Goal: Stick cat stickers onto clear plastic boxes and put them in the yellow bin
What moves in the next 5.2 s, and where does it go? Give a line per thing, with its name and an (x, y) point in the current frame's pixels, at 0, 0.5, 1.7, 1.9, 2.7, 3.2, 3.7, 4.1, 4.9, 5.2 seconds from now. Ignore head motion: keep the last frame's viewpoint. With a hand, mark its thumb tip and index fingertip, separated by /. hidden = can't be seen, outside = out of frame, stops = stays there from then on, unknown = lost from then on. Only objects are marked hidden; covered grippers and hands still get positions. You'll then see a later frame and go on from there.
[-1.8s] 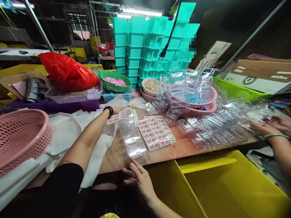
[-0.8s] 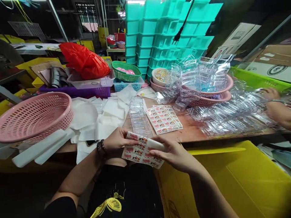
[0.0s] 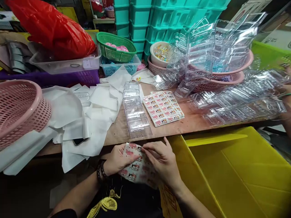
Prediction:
cat sticker sheet: (139, 166) (146, 163) (143, 154) (140, 155) (134, 183) (143, 153) (143, 148) (143, 150) (135, 158) (136, 151)
cat sticker: hidden (147, 140) (142, 132) stops
cat sticker: hidden hidden hidden hidden (142, 173) (137, 122) (137, 123) (140, 123) stops
left hand: (140, 154)/(140, 150) (138, 162)/(139, 162) (136, 153)/(138, 150) (128, 150)/(128, 141) (130, 170)/(127, 169) (130, 149)/(133, 150) (130, 146)/(131, 147) (129, 147)/(131, 149) (137, 152)/(139, 154) (132, 145)/(133, 148)
right hand: (144, 149)/(142, 149) (154, 139)/(155, 141) (147, 138)/(151, 128) (149, 153)/(151, 150) (155, 171)/(149, 169) (136, 117)/(143, 122) (136, 119)/(141, 123) (137, 142)/(139, 131) (143, 156)/(139, 158) (149, 140)/(145, 143)

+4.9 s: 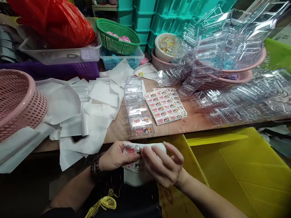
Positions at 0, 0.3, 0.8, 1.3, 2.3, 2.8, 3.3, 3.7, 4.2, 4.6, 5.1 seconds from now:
cat sticker sheet: (138, 159) (138, 151) (140, 136) (141, 137) (143, 142) (141, 157) (138, 168) (138, 171) (136, 166) (149, 150) (150, 151)
cat sticker: hidden (149, 139) (137, 108) stops
cat sticker: hidden hidden hidden hidden hidden hidden hidden hidden (171, 142) (154, 125) (140, 111)
left hand: (141, 153)/(141, 154) (135, 145)/(135, 148) (129, 129)/(133, 130) (131, 129)/(133, 132) (132, 138)/(133, 141) (135, 143)/(133, 141) (142, 152)/(138, 151) (141, 155)/(138, 155) (133, 154)/(130, 153) (138, 142)/(139, 142) (135, 143)/(139, 144)
right hand: (146, 157)/(142, 159) (154, 141)/(150, 145) (139, 105)/(142, 106) (138, 105)/(143, 105) (145, 105)/(149, 98) (148, 149)/(148, 147) (152, 152)/(157, 155) (150, 152)/(150, 149) (175, 135)/(174, 133) (153, 119)/(153, 105) (142, 107)/(148, 112)

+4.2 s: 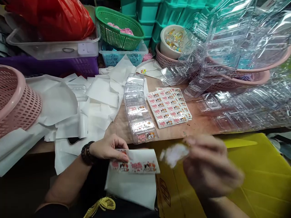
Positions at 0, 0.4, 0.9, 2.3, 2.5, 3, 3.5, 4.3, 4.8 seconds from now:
cat sticker sheet: (133, 176) (149, 157) (149, 158) (146, 152) (137, 152) (140, 173) (144, 155) (145, 131) (145, 129)
cat sticker: (174, 154) (155, 132) (140, 115) (140, 118) stops
cat sticker: hidden hidden hidden hidden hidden hidden (154, 143) (134, 94) (136, 97)
left hand: (131, 162)/(128, 159) (136, 148)/(138, 147) (134, 148)/(138, 150) (133, 147)/(136, 147) (132, 146)/(133, 139) (139, 152)/(141, 149) (134, 136)/(137, 137) (133, 115)/(136, 109) (133, 114)/(135, 115)
right hand: (179, 145)/(178, 145) (155, 124)/(155, 108) (143, 110)/(149, 115) (138, 140)/(141, 133) (148, 147)/(147, 150) (147, 150)/(146, 152) (163, 145)/(161, 146) (134, 92)/(140, 95) (137, 97)/(140, 93)

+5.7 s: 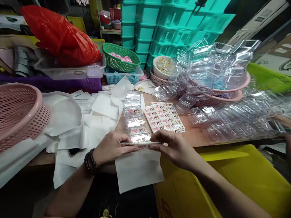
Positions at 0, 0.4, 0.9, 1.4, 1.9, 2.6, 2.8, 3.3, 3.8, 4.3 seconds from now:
cat sticker sheet: (139, 166) (136, 166) (129, 172) (131, 143) (132, 147) (131, 145) (133, 148) (137, 157) (66, 111) (66, 111)
cat sticker: hidden hidden (145, 132) (133, 101) (132, 102) stops
cat sticker: hidden hidden hidden hidden hidden hidden hidden (134, 129) (148, 94) (135, 93)
left hand: (139, 148)/(135, 148) (140, 148)/(138, 147) (134, 139)/(127, 141) (127, 119)/(128, 120) (128, 119)/(128, 120) (128, 120)/(127, 122) (128, 121)/(128, 118) (138, 136)/(139, 132) unknown
right hand: (149, 144)/(151, 144) (148, 146)/(153, 146) (158, 129)/(156, 130) (134, 99)/(137, 100) (133, 99)/(136, 101) (132, 111)/(132, 101) (138, 127)/(138, 126) (143, 127)/(140, 131) (150, 94)/(154, 98) (135, 93)/(140, 93)

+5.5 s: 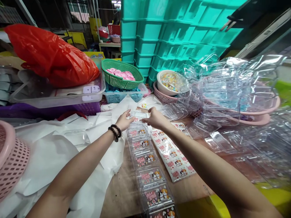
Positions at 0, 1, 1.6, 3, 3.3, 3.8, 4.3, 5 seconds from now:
second cat sticker sheet: (172, 153) (216, 186) hidden (110, 156) (115, 141) (116, 142) stops
cat sticker: hidden hidden hidden (145, 114) (139, 111) stops
left hand: (136, 117)/(130, 109) (188, 156)/(182, 129) unknown
right hand: (143, 120)/(147, 115) (205, 148)/(208, 146) unknown

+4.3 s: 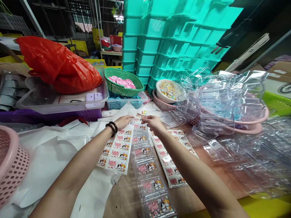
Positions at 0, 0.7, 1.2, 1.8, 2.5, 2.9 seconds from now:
second cat sticker sheet: (117, 149) (118, 149) (103, 208) stops
row of clear plastic boxes: (146, 166) (146, 166) (146, 166) (146, 173) (143, 167) (143, 167)
left hand: (131, 118)/(134, 118) (136, 119)/(134, 119) (133, 118)/(127, 119) unknown
right hand: (141, 118)/(144, 120) (141, 121)/(142, 120) (150, 136)/(153, 136) (150, 137)/(148, 148) outside/(154, 204) (159, 208)/(154, 195)

